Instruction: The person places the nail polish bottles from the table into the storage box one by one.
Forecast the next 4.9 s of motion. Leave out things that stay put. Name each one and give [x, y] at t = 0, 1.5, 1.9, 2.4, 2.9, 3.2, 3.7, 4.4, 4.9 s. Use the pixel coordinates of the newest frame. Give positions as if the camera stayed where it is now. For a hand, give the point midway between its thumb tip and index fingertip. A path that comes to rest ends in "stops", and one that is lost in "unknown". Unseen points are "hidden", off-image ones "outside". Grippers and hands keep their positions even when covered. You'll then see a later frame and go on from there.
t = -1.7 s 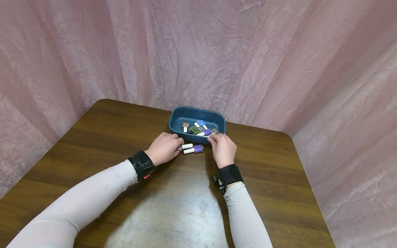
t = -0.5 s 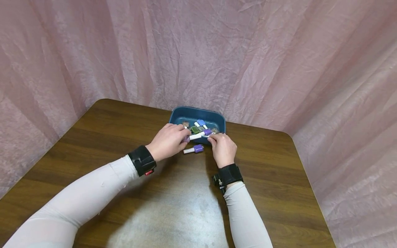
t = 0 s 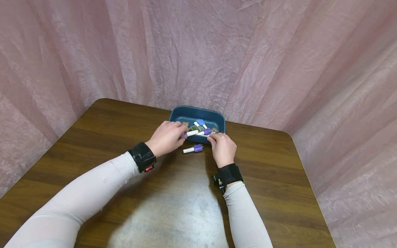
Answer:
mauve nail polish bottle with white cap: [190, 134] [190, 122] [189, 121] [188, 121] [188, 122] [189, 123] [189, 123] [187, 125] [186, 125]
left hand: [185, 136] [185, 125] stops

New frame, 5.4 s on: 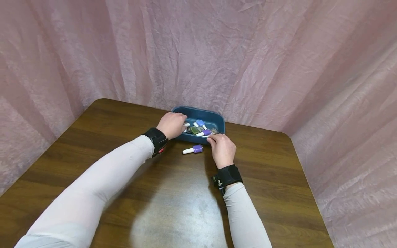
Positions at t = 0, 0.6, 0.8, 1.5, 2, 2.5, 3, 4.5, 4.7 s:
left hand: [185, 123] [186, 125] [187, 127] [189, 134] [191, 142] [190, 149] stops

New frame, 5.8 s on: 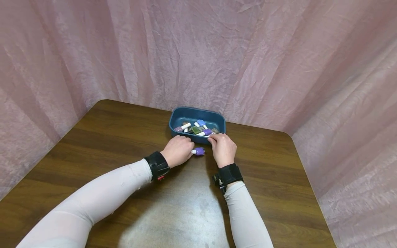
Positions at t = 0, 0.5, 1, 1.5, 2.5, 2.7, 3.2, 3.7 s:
purple nail polish bottle with white cap: [197, 152] [197, 148] [196, 137] [193, 126] [187, 118] [186, 119] [187, 120] hidden
left hand: [190, 151] [190, 147] [188, 137] [186, 128] [180, 120] stops

